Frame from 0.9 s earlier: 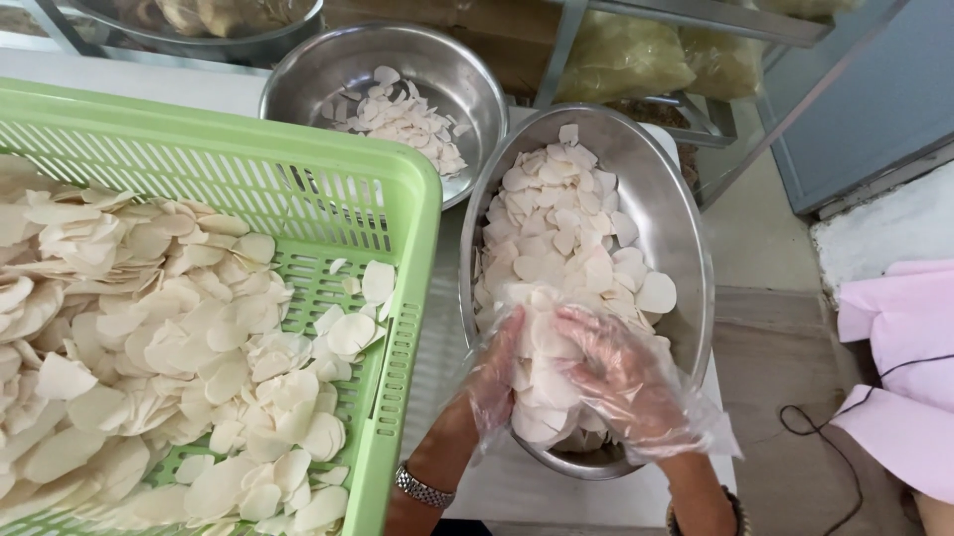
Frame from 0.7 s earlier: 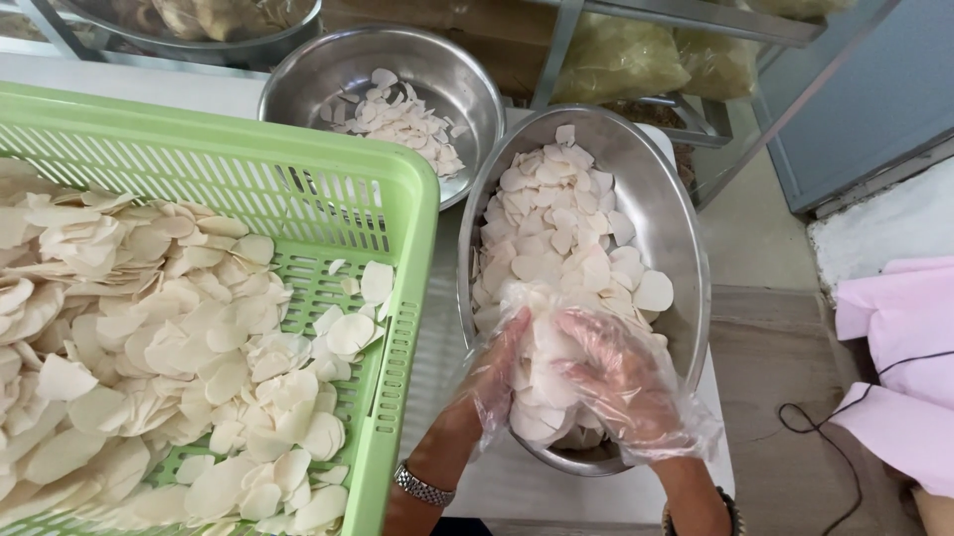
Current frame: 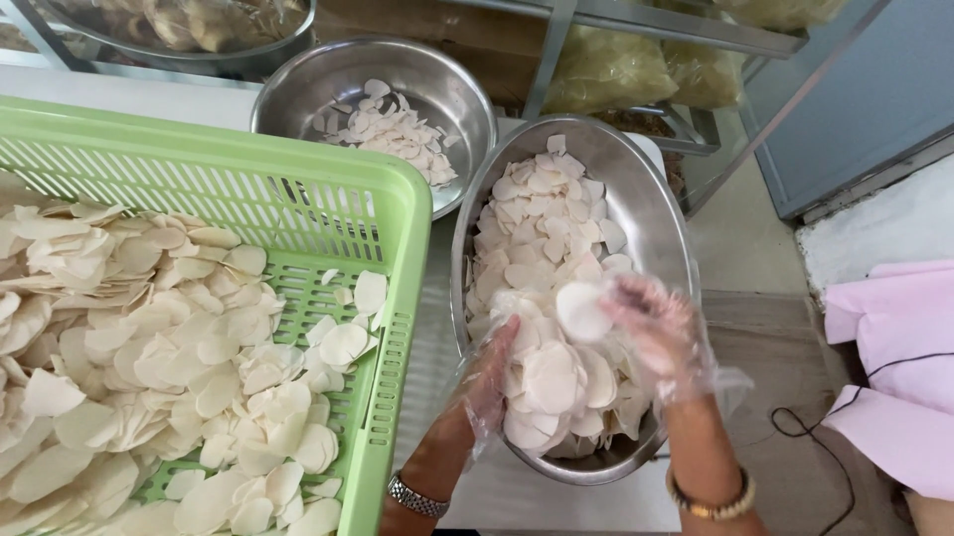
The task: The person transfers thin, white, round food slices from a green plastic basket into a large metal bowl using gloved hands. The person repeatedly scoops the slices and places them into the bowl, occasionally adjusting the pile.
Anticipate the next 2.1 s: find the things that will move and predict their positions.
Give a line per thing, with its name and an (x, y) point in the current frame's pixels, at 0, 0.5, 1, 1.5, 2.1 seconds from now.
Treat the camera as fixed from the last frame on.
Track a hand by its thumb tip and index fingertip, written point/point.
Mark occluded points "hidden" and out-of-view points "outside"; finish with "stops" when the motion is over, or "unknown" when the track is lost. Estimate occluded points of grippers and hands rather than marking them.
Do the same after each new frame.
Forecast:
round white food slice: (583, 311) (579, 213) hidden hidden hidden
round white food slice: hidden hidden hidden (573, 383) (593, 259)
left hand: (516, 312)/(532, 313) (508, 311)/(528, 313) (525, 316)/(539, 316) (529, 318)/(534, 309) (536, 300)/(519, 316)
right hand: (605, 310)/(604, 291) (597, 212)/(601, 185) (567, 413)/(571, 358) (576, 409)/(576, 373) (593, 269)/(597, 224)

